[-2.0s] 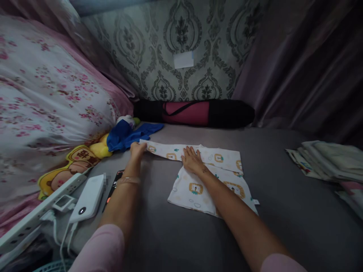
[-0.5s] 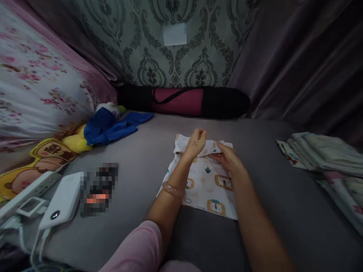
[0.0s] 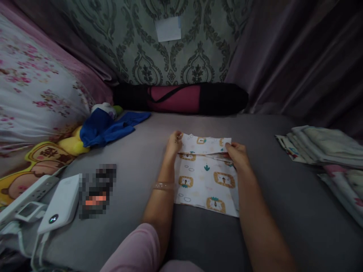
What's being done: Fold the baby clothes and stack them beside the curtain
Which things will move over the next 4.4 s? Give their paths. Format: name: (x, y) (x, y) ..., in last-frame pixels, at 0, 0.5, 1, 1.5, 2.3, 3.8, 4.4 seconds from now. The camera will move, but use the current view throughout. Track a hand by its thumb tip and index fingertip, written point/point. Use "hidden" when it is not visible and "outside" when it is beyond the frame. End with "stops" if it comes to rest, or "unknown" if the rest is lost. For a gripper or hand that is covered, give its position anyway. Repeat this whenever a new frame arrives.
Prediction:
right hand: (226, 144)/(223, 144) (231, 148)/(229, 149) (234, 149)/(233, 151) (230, 148)/(230, 150) (205, 148)/(205, 140) (194, 146)/(199, 138) (173, 146)/(177, 138)

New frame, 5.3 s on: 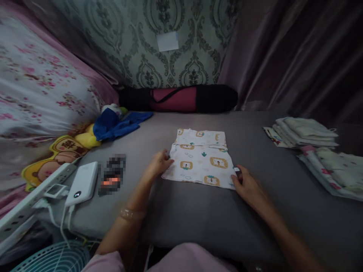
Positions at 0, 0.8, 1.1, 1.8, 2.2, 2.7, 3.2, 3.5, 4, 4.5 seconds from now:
white lion-print baby shirt: (200, 159) (200, 153) (201, 144) (202, 140) stops
left hand: (172, 160)/(168, 152) (164, 165)/(170, 160) (172, 137)/(172, 138) (177, 129)/(177, 128) (177, 129)/(176, 131) (198, 134)/(191, 127) (187, 136)/(182, 130) (176, 138)/(173, 135) (176, 142)/(175, 138) (173, 142)/(174, 139)
right hand: (233, 175)/(236, 167) (238, 173)/(234, 170) (234, 143)/(232, 145) (226, 130)/(225, 131) (225, 132)/(227, 136) (210, 134)/(214, 126) (210, 137)/(214, 132) (210, 136)/(213, 131) (210, 135)/(216, 131) (195, 136)/(198, 130)

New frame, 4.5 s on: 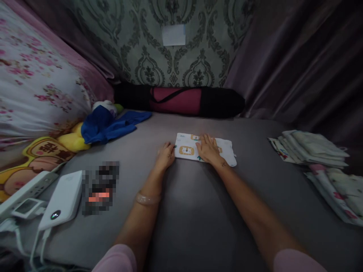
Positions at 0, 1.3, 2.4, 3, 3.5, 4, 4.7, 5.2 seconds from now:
white lion-print baby shirt: (204, 149) (204, 149) (206, 155) (206, 159) (206, 156) (194, 156) (189, 154) (187, 156)
left hand: (174, 149)/(175, 146) (172, 144)/(171, 145) (178, 158)/(176, 151) (200, 155)/(202, 147) (203, 155)/(203, 147) unknown
right hand: (198, 144)/(202, 137) (192, 138)/(194, 132) (227, 159)/(229, 157) (229, 155)/(230, 157) (231, 151)/(226, 148) (197, 142)/(198, 141) (178, 150)/(175, 146) (189, 148)/(192, 139)

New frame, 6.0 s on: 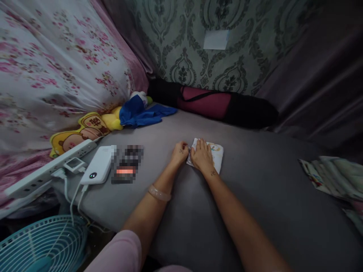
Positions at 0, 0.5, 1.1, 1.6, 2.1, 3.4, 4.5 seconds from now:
white lion-print baby shirt: (206, 156) (205, 158) (208, 155) (217, 156) (220, 167) (217, 166) (214, 165)
left hand: (186, 147)/(188, 145) (197, 149)/(192, 154) (204, 146)/(203, 146) (220, 153)/(219, 147) (228, 153)/(228, 146) (218, 160)/(211, 148) (200, 152)/(199, 150)
right hand: (192, 149)/(198, 141) (210, 147)/(203, 145) (248, 157)/(242, 157) (248, 157)/(242, 157) (252, 157)/(245, 158) (244, 157)/(238, 159) (209, 159)/(214, 150)

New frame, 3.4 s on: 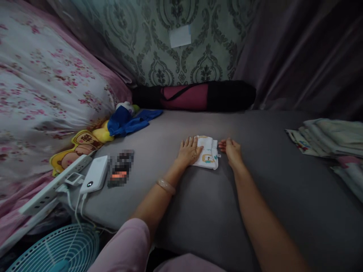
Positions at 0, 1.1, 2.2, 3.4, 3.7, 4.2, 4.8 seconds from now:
white lion-print baby shirt: (204, 152) (200, 152) (214, 157) outside outside hidden hidden
left hand: (202, 146)/(196, 137) (186, 143)/(186, 141) unknown
right hand: (227, 138)/(221, 141) (193, 148)/(198, 138) (221, 159)/(220, 157) outside outside unknown

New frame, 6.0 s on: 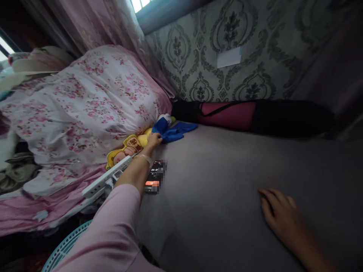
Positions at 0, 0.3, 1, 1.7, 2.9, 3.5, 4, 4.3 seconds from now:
blue baby garment: (170, 130) (186, 137) (234, 178) (257, 185) (267, 186) (315, 193) (314, 194) (309, 195)
left hand: (163, 139)/(164, 139) (189, 135)/(187, 137) (254, 167)/(253, 166) (227, 162)/(227, 160) (236, 158)/(230, 158) (266, 188)/(258, 181) (312, 230)/(296, 206) (278, 184)/(275, 183)
right hand: (264, 201)/(259, 192) (262, 200)/(258, 191) (264, 182)/(258, 172) (303, 192)/(302, 195) (287, 183)/(280, 176) outside outside outside

